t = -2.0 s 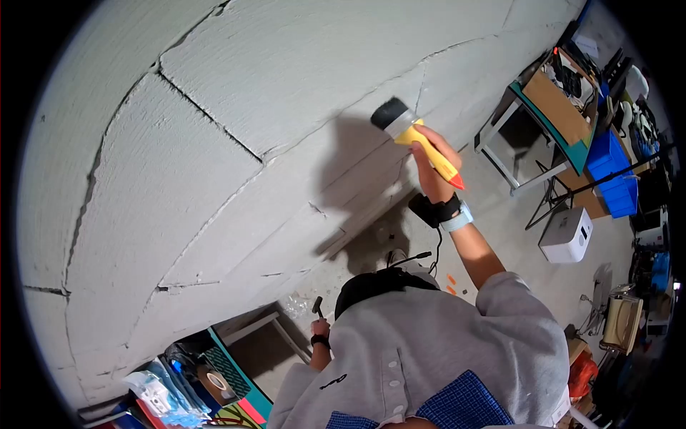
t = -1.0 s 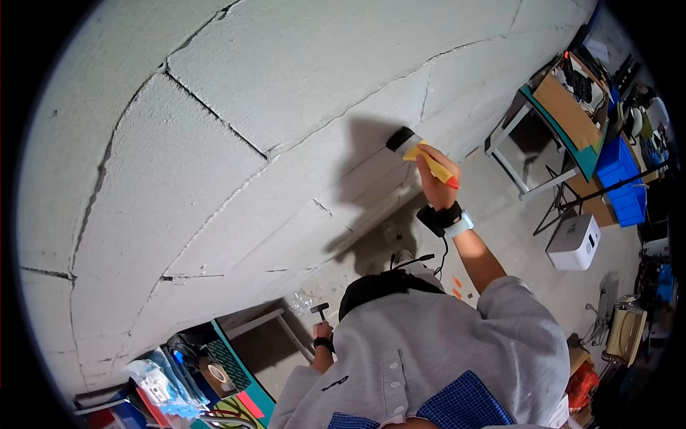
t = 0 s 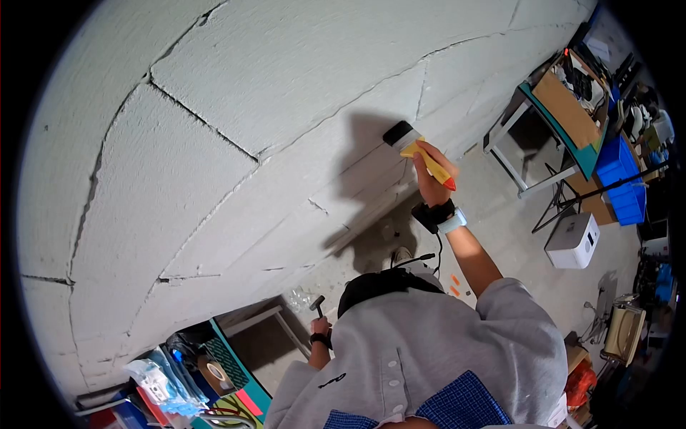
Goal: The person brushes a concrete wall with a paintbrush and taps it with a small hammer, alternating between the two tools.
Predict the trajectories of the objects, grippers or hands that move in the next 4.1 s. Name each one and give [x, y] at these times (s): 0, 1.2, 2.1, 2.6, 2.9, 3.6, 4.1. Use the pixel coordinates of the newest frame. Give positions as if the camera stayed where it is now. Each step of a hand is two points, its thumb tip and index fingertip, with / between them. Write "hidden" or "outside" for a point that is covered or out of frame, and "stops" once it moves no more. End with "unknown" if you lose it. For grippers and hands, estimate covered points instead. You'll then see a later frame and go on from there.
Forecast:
yellow-handled paintbrush: [416, 149] [388, 142] [396, 143] [400, 143] [403, 148] stops
right hand: [420, 150]/[422, 140] [395, 145]/[399, 126] [400, 147]/[403, 133] [403, 148]/[408, 130] [404, 149]/[406, 138] stops

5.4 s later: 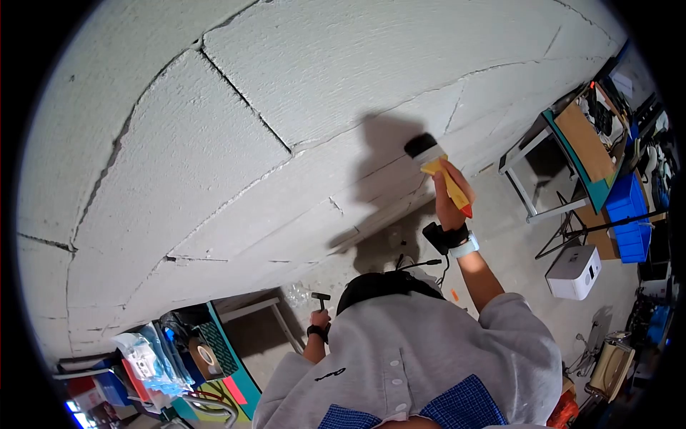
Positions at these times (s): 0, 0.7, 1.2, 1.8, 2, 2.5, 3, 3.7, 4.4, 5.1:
yellow-handled paintbrush: [436, 168] [434, 171] [418, 157] [420, 153] [412, 166] [414, 166] [416, 164] [413, 173] [410, 183] [416, 180]
small black hammer: [322, 300] [321, 304] [320, 305] [315, 307] [311, 310] [304, 312] [308, 307] stops
left hand: [325, 307]/[328, 310] [325, 310]/[329, 313] [324, 311]/[327, 314] [319, 313]/[322, 316] [314, 315]/[317, 318] [308, 317]/[310, 320] [314, 313]/[316, 316] stops
right hand: [438, 169]/[441, 159] [440, 175]/[442, 161] [424, 160]/[428, 144] [426, 154]/[431, 138] [417, 164]/[419, 151] [416, 164]/[417, 151] [416, 169]/[422, 156] [414, 176]/[420, 163] [411, 183]/[415, 171] [418, 182]/[422, 171]

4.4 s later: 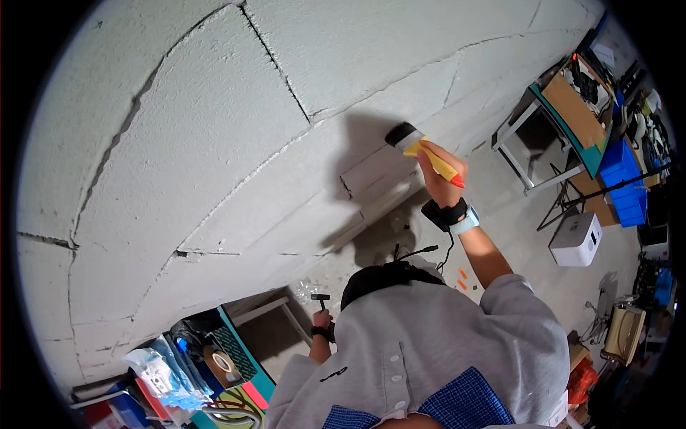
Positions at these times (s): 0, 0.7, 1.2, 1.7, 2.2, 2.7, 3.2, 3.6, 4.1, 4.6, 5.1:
yellow-handled paintbrush: [420, 150] [424, 148] [433, 152] [436, 143] [430, 141] [427, 143] [429, 130] [411, 134] [418, 136] [417, 137] [414, 141]
right hand: [421, 150]/[424, 138] [426, 150]/[429, 140] [435, 151]/[437, 140] [439, 144]/[441, 133] [434, 144]/[437, 131] [432, 145]/[435, 133] [432, 133]/[434, 118] [413, 137]/[417, 120] [420, 137]/[423, 124] [419, 139]/[425, 126] [419, 144]/[422, 131]

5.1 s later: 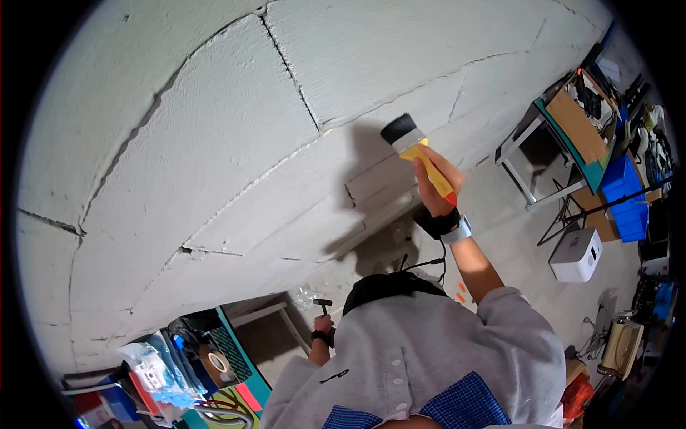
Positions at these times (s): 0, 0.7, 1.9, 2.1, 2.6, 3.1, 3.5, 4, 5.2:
yellow-handled paintbrush: [417, 153] [421, 157] [430, 159] [432, 163] [433, 158] [402, 146] [404, 148] [399, 162] [406, 164]
right hand: [421, 156]/[425, 144] [423, 160]/[427, 149] [429, 161]/[434, 150] [432, 161]/[435, 153] [433, 156]/[432, 149] [404, 152]/[410, 133] [404, 151]/[410, 136] [403, 162]/[408, 148] [408, 166]/[413, 154]

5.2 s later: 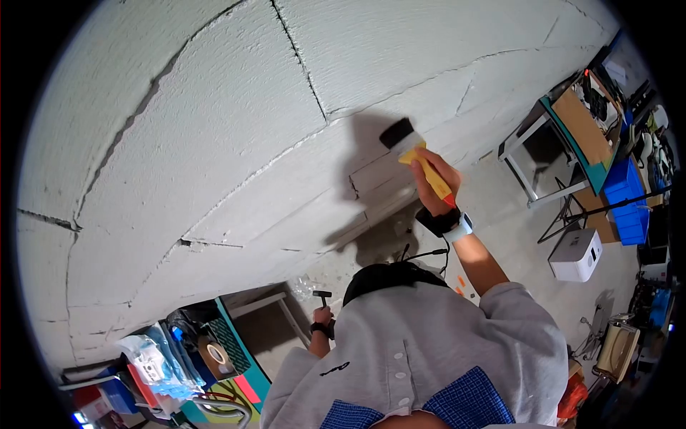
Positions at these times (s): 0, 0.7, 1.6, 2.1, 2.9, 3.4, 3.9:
yellow-handled paintbrush: [416, 157] [422, 155] [422, 163] [427, 169] [409, 150] [398, 160] [397, 161]
small black hammer: [323, 298] [324, 296] [326, 298] [324, 297] [325, 319] [303, 258] [297, 274]
left hand: [328, 304]/[329, 308] [328, 301]/[330, 305] [329, 304]/[332, 307] [329, 303]/[331, 307] [331, 325]/[332, 327] [300, 275]/[295, 272] [296, 289]/[291, 289]
right hand: [418, 159]/[423, 147] [423, 157]/[427, 145] [421, 163]/[425, 153] [426, 166]/[429, 156] [406, 155]/[411, 140] [400, 160]/[401, 147] [396, 158]/[400, 140]

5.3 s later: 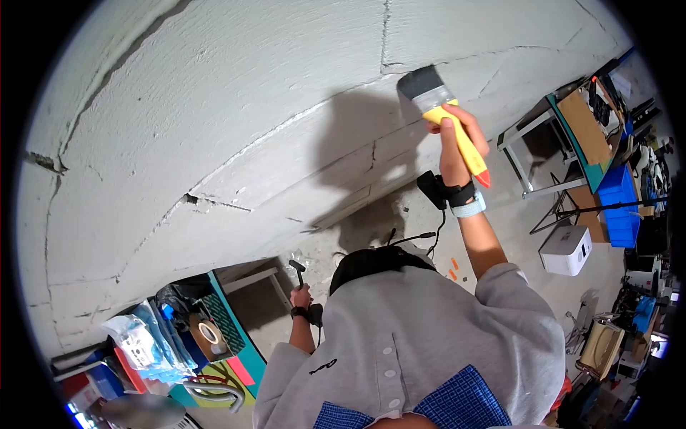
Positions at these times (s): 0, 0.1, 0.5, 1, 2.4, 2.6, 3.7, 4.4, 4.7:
yellow-handled paintbrush: [443, 117] [437, 125] [438, 128] [435, 139] [436, 140] [436, 147] [415, 148] [418, 139] [415, 138]
right hand: [445, 117]/[444, 103] [438, 121]/[435, 110] [435, 126]/[438, 115] [433, 135]/[434, 126] [436, 144]/[439, 132] [434, 145]/[435, 136] [411, 146]/[409, 136] [419, 136]/[419, 124] [416, 138]/[416, 125]

